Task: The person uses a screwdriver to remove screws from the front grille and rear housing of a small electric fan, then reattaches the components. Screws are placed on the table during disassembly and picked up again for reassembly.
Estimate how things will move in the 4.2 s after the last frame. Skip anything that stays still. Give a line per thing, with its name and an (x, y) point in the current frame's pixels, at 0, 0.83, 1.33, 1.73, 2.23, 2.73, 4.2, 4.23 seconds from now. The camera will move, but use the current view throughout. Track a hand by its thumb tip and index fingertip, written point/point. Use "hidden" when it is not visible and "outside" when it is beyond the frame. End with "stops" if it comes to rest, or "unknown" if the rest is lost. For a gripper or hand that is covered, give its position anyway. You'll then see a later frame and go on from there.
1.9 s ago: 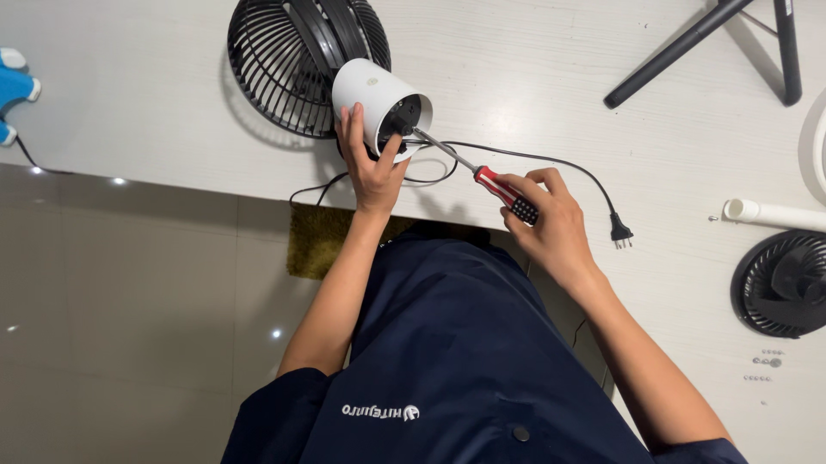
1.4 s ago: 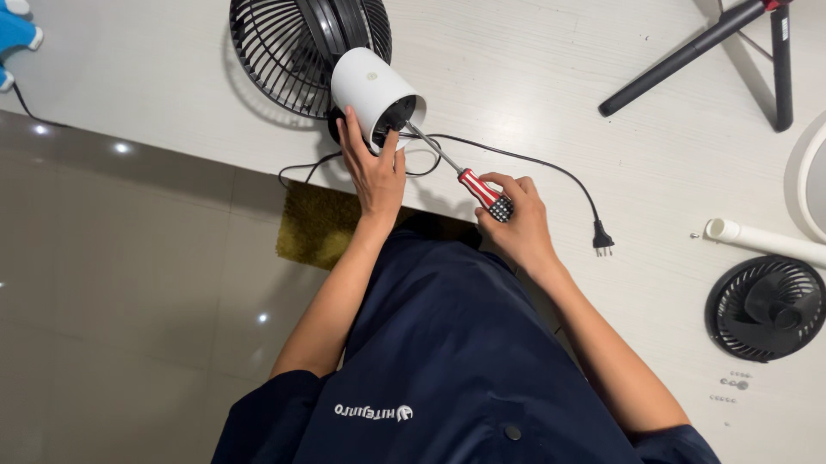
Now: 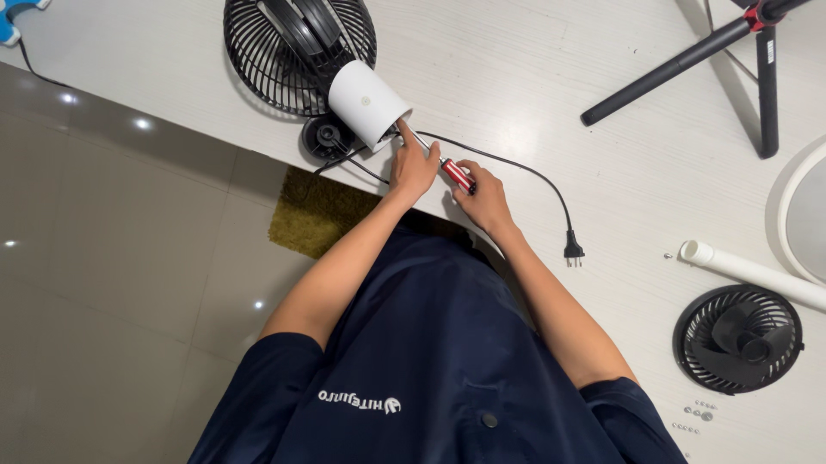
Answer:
screwdriver with stars-and-stripes handle: (447, 164) (465, 175) (511, 231) (558, 305) outside outside outside outside
small silver screw: hidden (415, 124) (497, 169) (604, 257) (677, 417) outside hidden hidden
left hand: (434, 148)/(393, 122) (447, 150)/(410, 125) (490, 163)/(481, 168) (575, 227)/(571, 221) (618, 366)/(619, 367) (655, 446)/(667, 443) (503, 287)/(510, 275) (494, 277)/(499, 264)
right hand: (457, 191)/(458, 163) (475, 202)/(474, 173) (509, 255)/(521, 231) (544, 326)/(565, 313) (604, 462)/outside outside (611, 463)/outside (607, 456)/outside

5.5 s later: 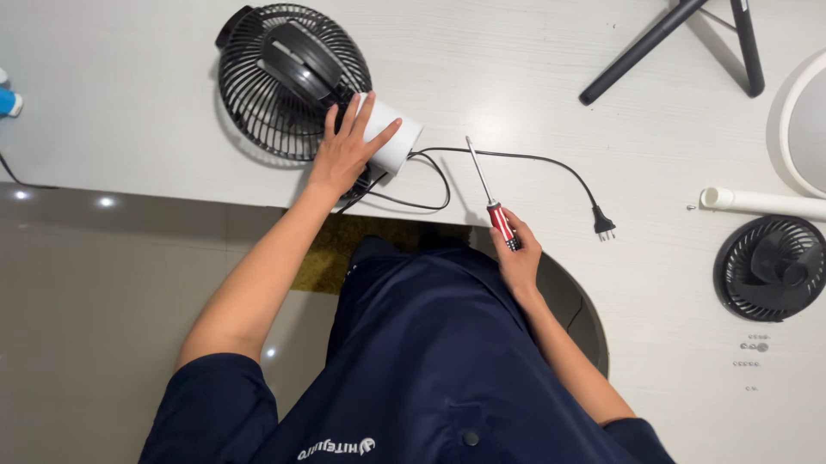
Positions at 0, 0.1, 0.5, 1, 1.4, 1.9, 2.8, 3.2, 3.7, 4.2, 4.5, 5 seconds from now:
screwdriver with stars-and-stripes handle: (493, 205) (494, 198) (497, 178) (480, 153) (438, 151) (403, 157) (393, 157) (402, 149) (419, 150) (433, 155) stops
black fan head with white cylindrical housing: (320, 98) (321, 92) (317, 85) (301, 76) (282, 76) (275, 85) (277, 87) (286, 84) (295, 85) stops
left hand: (348, 148)/(400, 119) (355, 150)/(401, 115) (354, 150)/(386, 97) (335, 135)/(338, 57) (330, 130)/(292, 59) (323, 127)/(275, 70) (329, 134)/(284, 79) (337, 130)/(302, 75) (343, 134)/(328, 74) (335, 133)/(343, 78) (334, 134)/(348, 79) (335, 137)/(350, 81)
right hand: (493, 228)/(504, 208) (495, 223)/(505, 203) (499, 203)/(509, 181) (493, 182)/(495, 151) (467, 181)/(464, 154) (430, 180)/(424, 155) (420, 170)/(426, 157) (429, 173)/(419, 136) (443, 164)/(443, 136) (460, 163)/(463, 141) stops

